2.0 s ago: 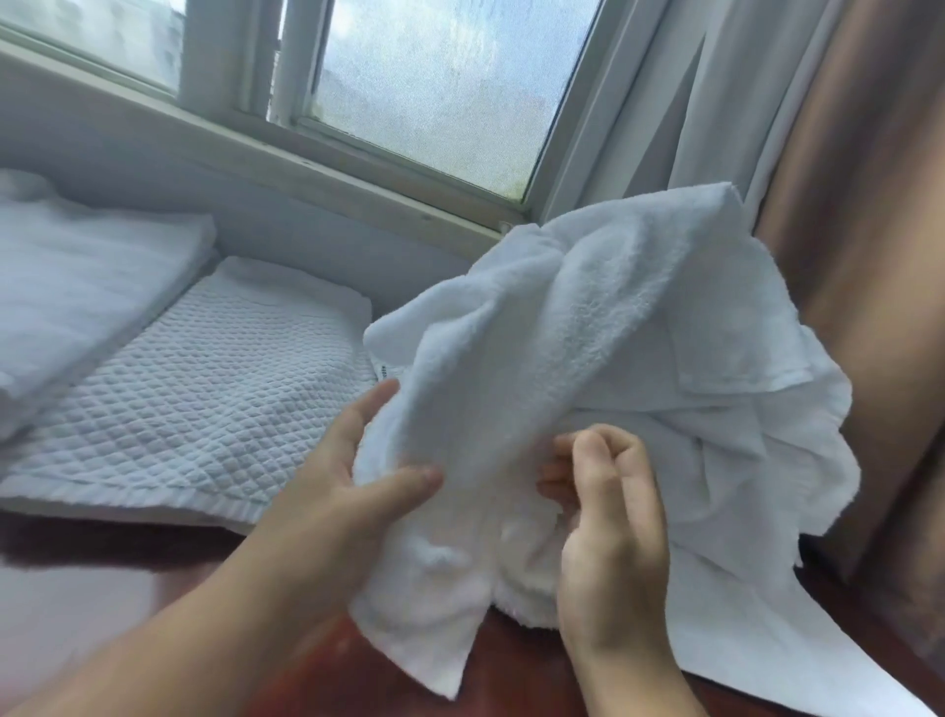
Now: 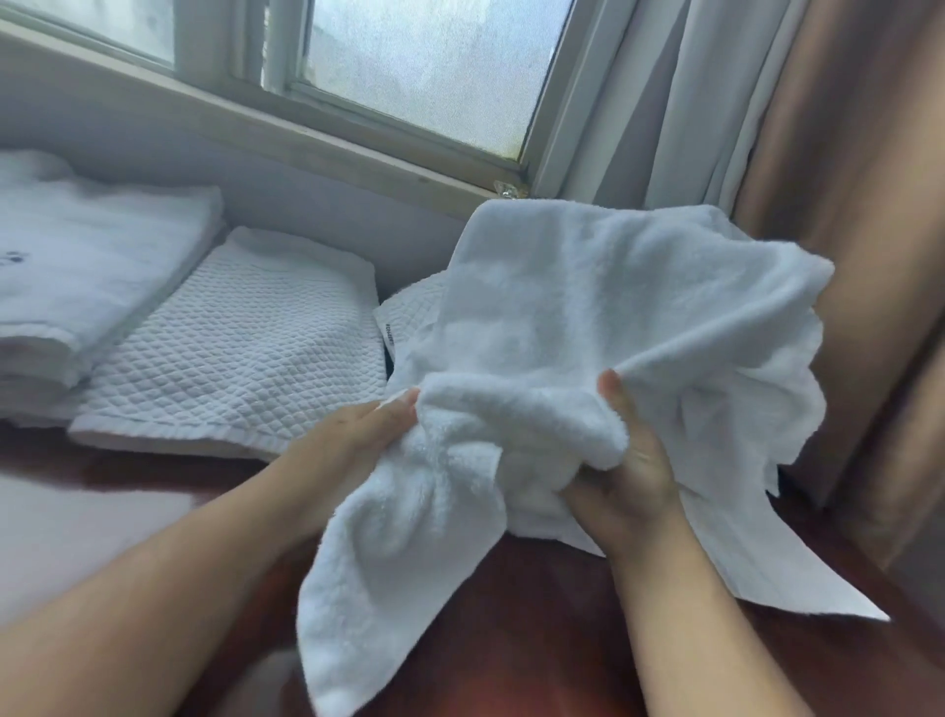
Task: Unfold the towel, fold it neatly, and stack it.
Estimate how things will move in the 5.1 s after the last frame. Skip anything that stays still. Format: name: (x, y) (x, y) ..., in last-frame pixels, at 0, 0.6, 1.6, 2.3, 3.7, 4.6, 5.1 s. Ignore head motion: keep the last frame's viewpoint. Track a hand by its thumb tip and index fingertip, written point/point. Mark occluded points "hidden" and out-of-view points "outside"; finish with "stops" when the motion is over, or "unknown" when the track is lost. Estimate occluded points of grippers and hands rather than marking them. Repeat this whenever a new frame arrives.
white towel with purple flower logo: (517, 392) (458, 479) (304, 708) (291, 686) outside outside outside
left hand: (433, 397)/(461, 435) (182, 412)/(153, 472) outside outside (335, 577)/(356, 518) (404, 652)/(423, 634) (417, 647)/(445, 578)
right hand: (589, 371)/(536, 385) (902, 229)/(880, 212) (407, 624)/(429, 535) outside/(126, 567) (472, 697)/(498, 592) outside/(639, 689) (710, 657)/(668, 694)

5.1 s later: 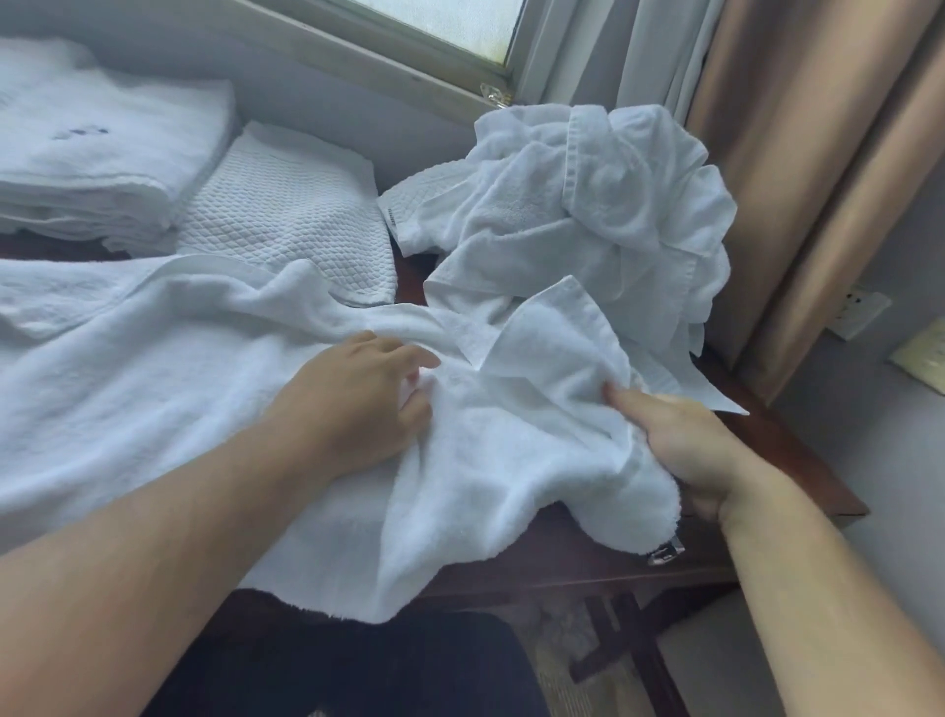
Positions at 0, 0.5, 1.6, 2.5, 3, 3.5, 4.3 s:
white towel with purple flower logo: (288, 414) (283, 408) (330, 430) (365, 431) (387, 428) (394, 401) (383, 443)
left hand: (424, 382)/(441, 355) (430, 378)/(446, 351) (425, 397)/(443, 364) (415, 310)/(440, 314) (442, 318)/(427, 294) (462, 246)/(445, 254) (474, 358)/(474, 353)
right hand: (601, 383)/(577, 410) (598, 356)/(567, 385) (626, 442)/(629, 466) (551, 329)/(546, 359) (558, 286)/(568, 342) (625, 314)/(606, 309) (649, 343)/(633, 355)

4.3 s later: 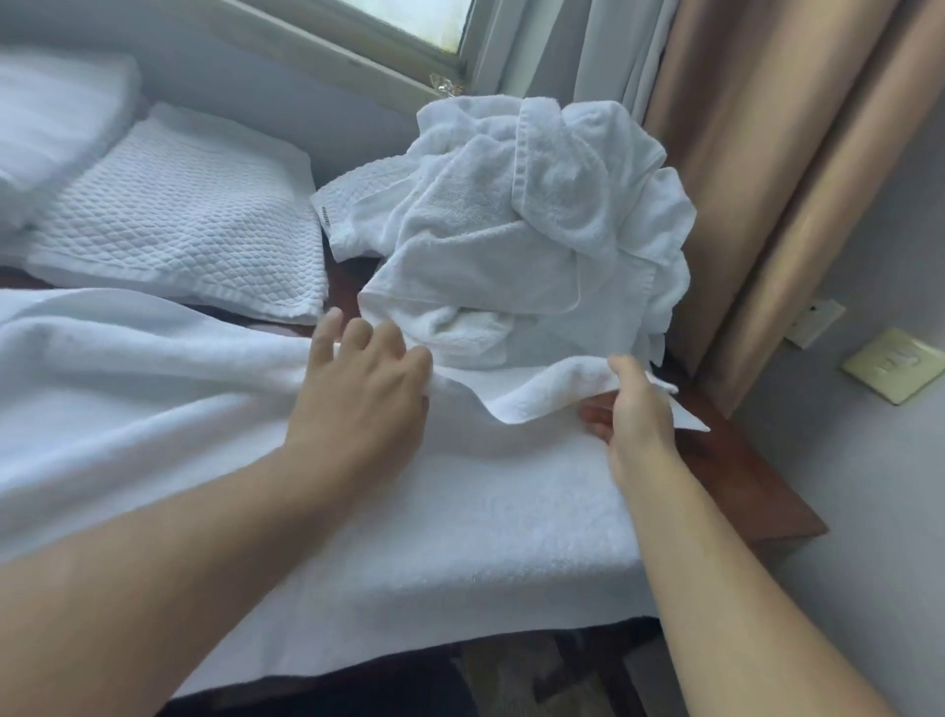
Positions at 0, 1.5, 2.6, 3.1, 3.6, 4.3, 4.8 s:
white towel with purple flower logo: (303, 480) (341, 516) (282, 489) (273, 473) (272, 485) (285, 473) (263, 491)
left hand: (410, 380)/(411, 374) (441, 462)/(430, 460) outside outside outside outside outside
right hand: (606, 359)/(590, 370) (563, 388)/(558, 396) outside outside outside outside outside

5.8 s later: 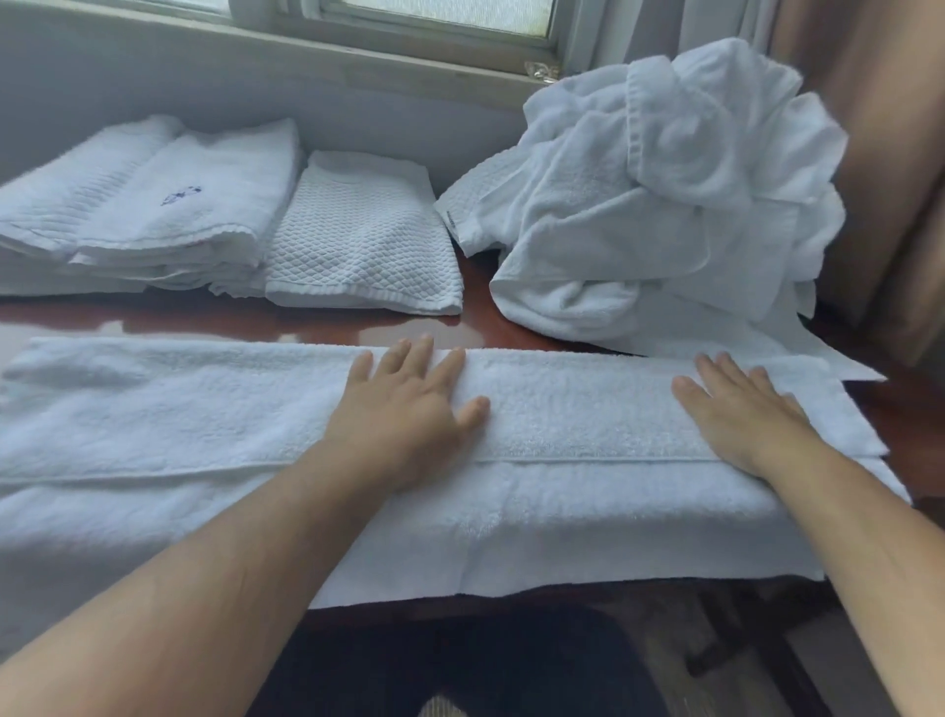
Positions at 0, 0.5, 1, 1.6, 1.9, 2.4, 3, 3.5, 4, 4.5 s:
white towel with purple flower logo: (458, 466) (396, 472) (488, 479) (494, 467) (496, 442) (542, 407) (524, 398) (496, 412) (444, 414) (334, 411)
left hand: (483, 393)/(461, 343) (570, 450)/(582, 428) (718, 587)/(722, 484) (784, 594)/(728, 514) (697, 437)/(656, 456) (667, 355)/(614, 354) (609, 306)/(585, 339) (123, 385)/(173, 415) (32, 440)/(134, 438) outside
right hand: (679, 379)/(696, 353) (769, 408)/(784, 455) (821, 558)/(794, 552) (939, 452)/outside outside/(923, 385) (870, 344)/(886, 389) (720, 361)/(743, 370) (277, 626)/(238, 491) (237, 526)/(250, 527) (120, 361)/(249, 394)

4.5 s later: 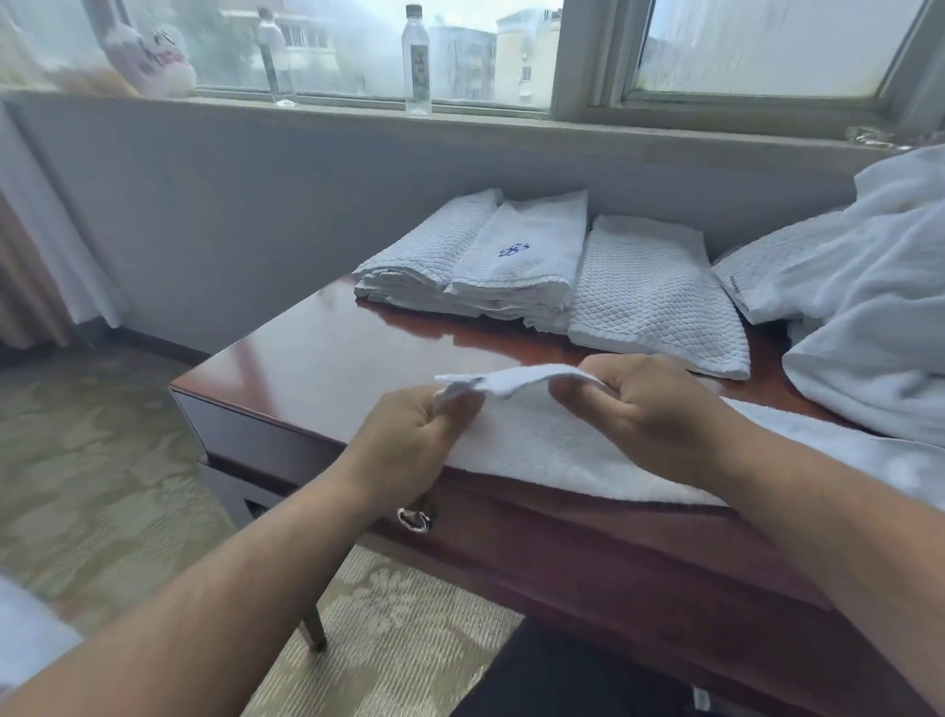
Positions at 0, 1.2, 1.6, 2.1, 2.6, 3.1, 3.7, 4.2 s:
white towel with purple flower logo: (753, 451) (759, 454) (785, 472) (779, 464) (802, 484) stops
left hand: (487, 384)/(435, 439) (432, 349)/(404, 354) (655, 454)/(647, 408) (635, 428)/(640, 395) (658, 448)/(657, 395) (808, 498)/(790, 432) (814, 526)/(792, 448) (817, 534)/(793, 455)
right hand: (554, 374)/(606, 416) (665, 395)/(697, 416) (833, 441)/(855, 474) (842, 426)/(864, 425) (815, 498)/(790, 435) (942, 514)/outside outside outside

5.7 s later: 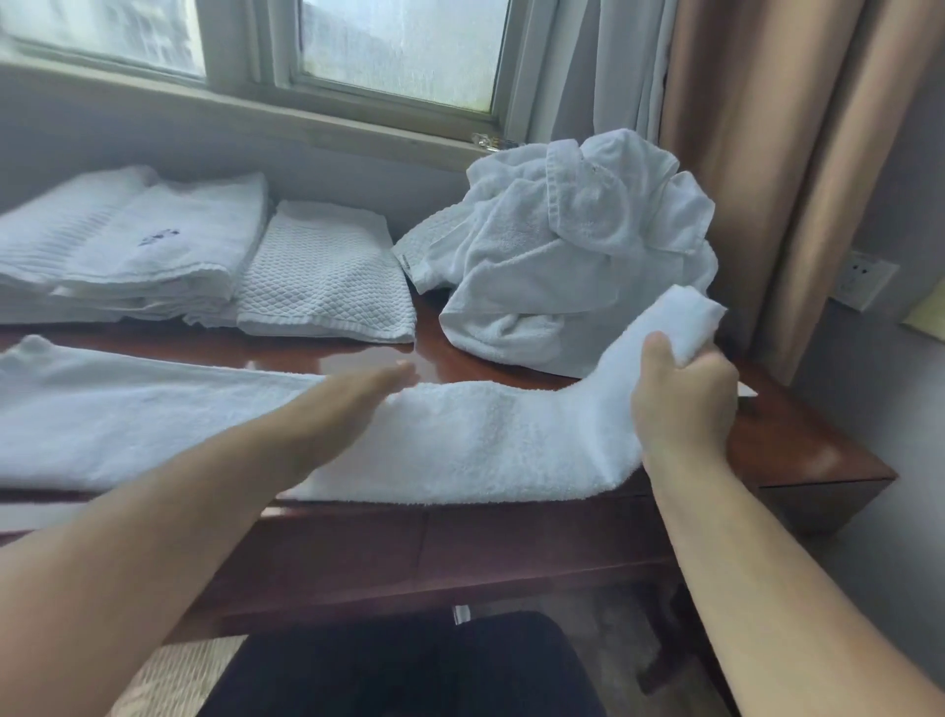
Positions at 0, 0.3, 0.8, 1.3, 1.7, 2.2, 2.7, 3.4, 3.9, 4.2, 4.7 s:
white towel with purple flower logo: (354, 436) (355, 426) (217, 409) (231, 419) (245, 436) (245, 436) (245, 436) (243, 423) (105, 346) (106, 377) (118, 378)
left hand: (412, 358)/(427, 380) (309, 321)/(326, 350) (1, 291)/outside outside (168, 380)/(188, 349) (151, 362)/(167, 339) (151, 390)/(162, 357) (156, 401)/(157, 358) (137, 444)/(165, 439) (13, 340)/(111, 342) outside/(93, 308)
right hand: (662, 334)/(654, 348) (337, 382)/(302, 347) (245, 402)/(218, 407) (166, 409)/(207, 414) (280, 392)/(290, 384) (283, 405)/(287, 361) (369, 405)/(369, 368) (345, 363)/(328, 364) (84, 174)/(84, 202) (282, 255)/(281, 305) (175, 193)/(93, 215)

